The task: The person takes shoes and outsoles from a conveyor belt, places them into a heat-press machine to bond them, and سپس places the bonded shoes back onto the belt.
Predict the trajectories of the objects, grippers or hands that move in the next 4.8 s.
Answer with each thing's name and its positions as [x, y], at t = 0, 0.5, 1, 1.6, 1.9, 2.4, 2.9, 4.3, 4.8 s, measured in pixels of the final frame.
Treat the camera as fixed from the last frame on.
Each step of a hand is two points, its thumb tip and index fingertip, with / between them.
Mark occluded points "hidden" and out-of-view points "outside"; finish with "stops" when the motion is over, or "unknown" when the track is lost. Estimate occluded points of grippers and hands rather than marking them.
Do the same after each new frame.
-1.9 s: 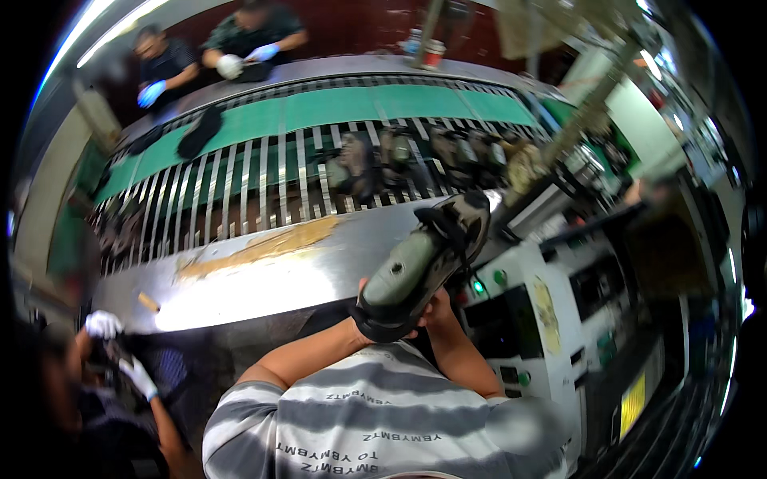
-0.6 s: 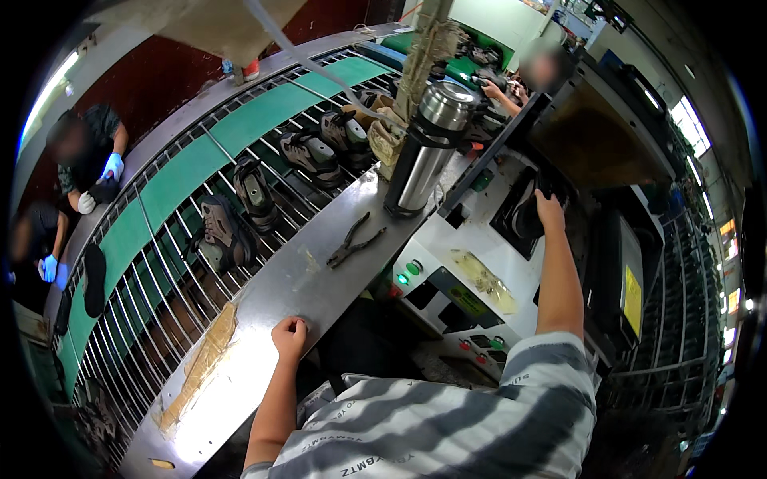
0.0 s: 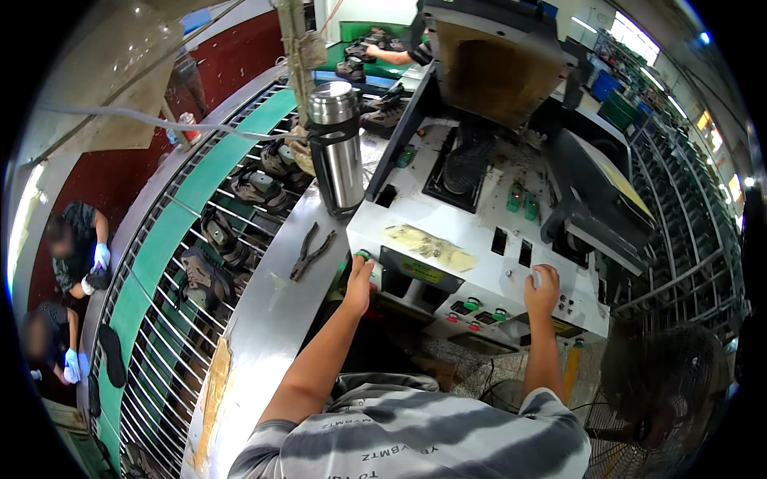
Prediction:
brown and black hiking shoe on a last: hidden hidden [598, 214] [574, 264] [331, 289] [184, 322] [200, 294] stops
brown and black hiking shoe on a last: hidden hidden hidden hidden [145, 465] [145, 465] [145, 465] [245, 389] [362, 314]
left hand: [367, 265]/[361, 255] [261, 349]/[256, 340] [262, 355]/[262, 351] [312, 345]/[309, 331] [284, 334]/[303, 294] [177, 330]/[170, 323] [183, 329]/[173, 333] [229, 429]/[231, 395] [317, 359]/[314, 330]
right hand: [530, 275]/[536, 266] [579, 213]/[599, 210] [588, 228]/[615, 232] [554, 292]/[565, 271] [390, 329]/[374, 293] [337, 356]/[328, 340] [291, 356]/[276, 335] [281, 373]/[276, 348] [388, 319]/[356, 313]

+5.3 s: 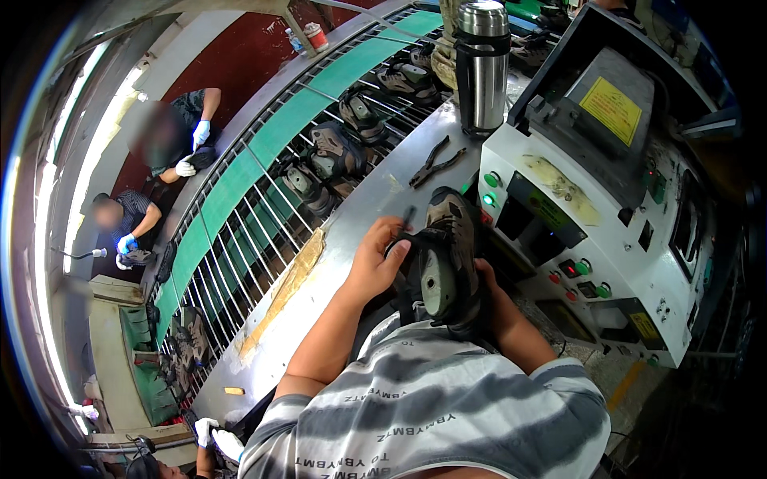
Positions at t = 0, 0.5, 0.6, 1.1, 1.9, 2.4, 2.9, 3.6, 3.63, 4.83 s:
brown and black hiking shoe on a last: hidden hidden hidden hidden [605, 116] [605, 116] [605, 116] [643, 150] [640, 154] [294, 235]
brown and black hiking shoe on a last: [447, 261] [477, 266] [508, 269] [712, 242] [700, 221] [701, 223] hidden hidden hidden hidden
left hand: [405, 242]/[406, 233] [437, 227]/[438, 235] [458, 239]/[455, 252] [480, 286]/[464, 297] [495, 288]/[481, 295] [581, 299]/[581, 301] [362, 239]/[365, 239] [359, 283]/[363, 282] [367, 279]/[370, 277] [287, 221]/[281, 207]
right hand: [476, 260]/[440, 259] [511, 278]/[477, 262] [548, 284]/[517, 258] [716, 250]/[738, 241] [697, 225]/[712, 226] [658, 378]/[655, 374] [595, 136]/[606, 121] [626, 159]/[648, 163] [626, 167]/[643, 169] [417, 263]/[412, 248]

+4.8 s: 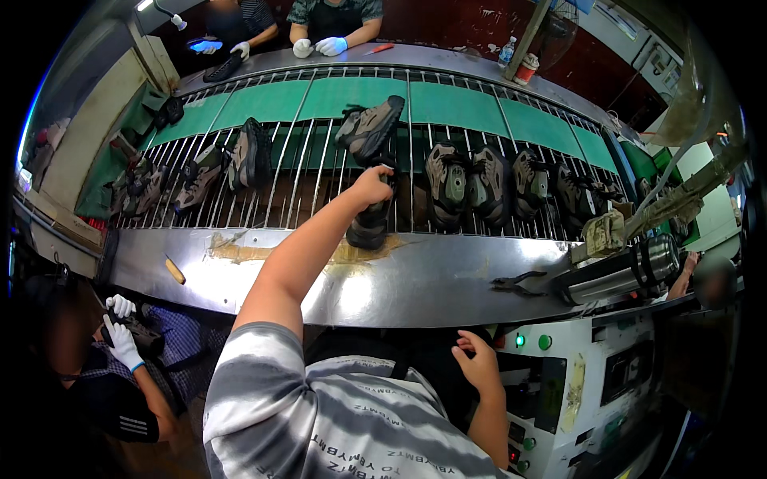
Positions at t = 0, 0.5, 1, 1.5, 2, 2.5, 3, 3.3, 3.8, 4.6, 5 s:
brown and black hiking shoe on a last: [373, 206] [376, 199] [376, 185] [376, 175] [379, 169] [389, 179] stops
brown and black hiking shoe on a last: hidden hidden hidden hidden hidden hidden hidden hidden hidden [612, 463] outside
brown and black hiking shoe on a last: [372, 127] [372, 127] [377, 122] [373, 117] [324, 141] [270, 270] [514, 319] [604, 401] [629, 380] [630, 371] [630, 371]
left hand: [385, 194]/[390, 175] [368, 158]/[363, 154] [355, 153]/[367, 131] [369, 136]/[384, 117] [306, 140]/[308, 131] [236, 303]/[277, 280] [460, 343]/[470, 356] [417, 310]/[424, 312] [399, 305]/[403, 308] [510, 337]/[511, 330] [476, 333]/[484, 336]
right hand: [455, 349]/[461, 333] [388, 274]/[411, 243] [355, 233]/[394, 205] [359, 222]/[397, 198] [363, 214]/[396, 197] [365, 242]/[391, 218] [533, 357]/[528, 315] [608, 420]/[616, 404] [647, 362]/[658, 371] [608, 458]/[619, 461] [602, 478]/outside

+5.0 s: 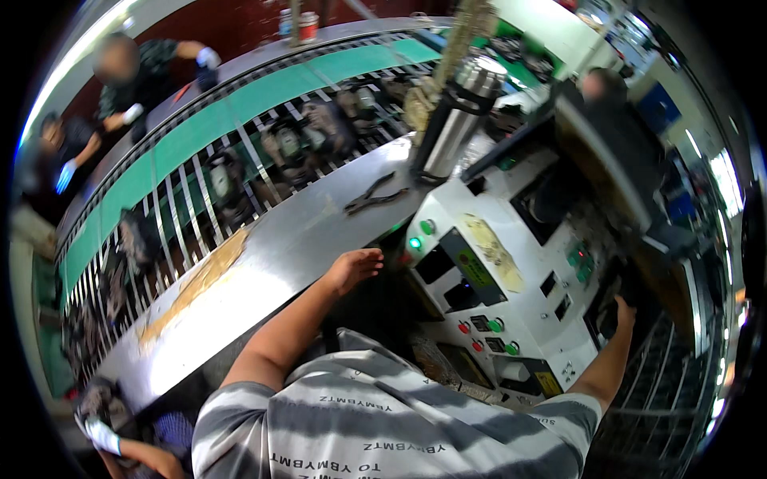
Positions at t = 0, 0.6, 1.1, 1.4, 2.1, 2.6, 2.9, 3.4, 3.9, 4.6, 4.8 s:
brown and black hiking shoe on a last: [626, 305] [623, 339] [365, 263] [204, 266] [196, 212] [200, 206] stops
brown and black hiking shoe on a last: [139, 237] [139, 237] [139, 237] [139, 237] [139, 237] [145, 238] [143, 234] [154, 214] [150, 257] [437, 296] [535, 350]
left hand: [366, 252]/[379, 251] [331, 261]/[344, 255] [295, 273]/[335, 236] [188, 272]/[193, 239] [190, 190]/[183, 193] [142, 253]/[147, 270] [137, 246]/[135, 263] [145, 224]/[142, 224] [141, 281]/[146, 278] [352, 325]/[369, 293] [398, 311]/[397, 318]
right hand: [616, 297]/[633, 304] [599, 338]/[616, 348] [426, 317]/[415, 268] [390, 316]/[385, 284] [378, 298]/[376, 286] [371, 285]/[371, 285] [376, 285]/[377, 285] [378, 287]/[378, 288] [344, 285]/[345, 283] [442, 335]/[441, 295] [531, 381]/[543, 354]

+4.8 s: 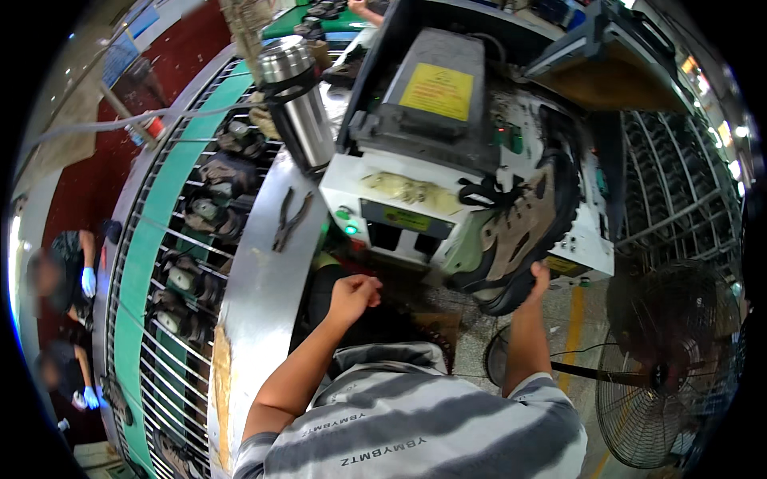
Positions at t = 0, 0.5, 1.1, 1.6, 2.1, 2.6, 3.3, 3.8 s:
brown and black hiking shoe on a last: hidden hidden hidden hidden [430, 97] [426, 92] [473, 92] [311, 211]
brown and black hiking shoe on a last: [518, 234] [597, 142] [573, 148] [573, 148] [574, 145] hidden hidden hidden
left hand: [373, 283]/[378, 290] [367, 281]/[364, 285] [367, 279]/[363, 283] [387, 286]/[382, 286] [482, 277]/[480, 274] [252, 372]/[255, 372] [261, 378]/[265, 378] [263, 349]/[248, 324]
right hand: [532, 264]/[528, 232] [599, 135]/[624, 126] [574, 132]/[582, 124] [584, 173]/[592, 168] [587, 281]/[580, 286] [410, 114]/[426, 86] [441, 118]/[482, 101] [326, 269]/[307, 243]

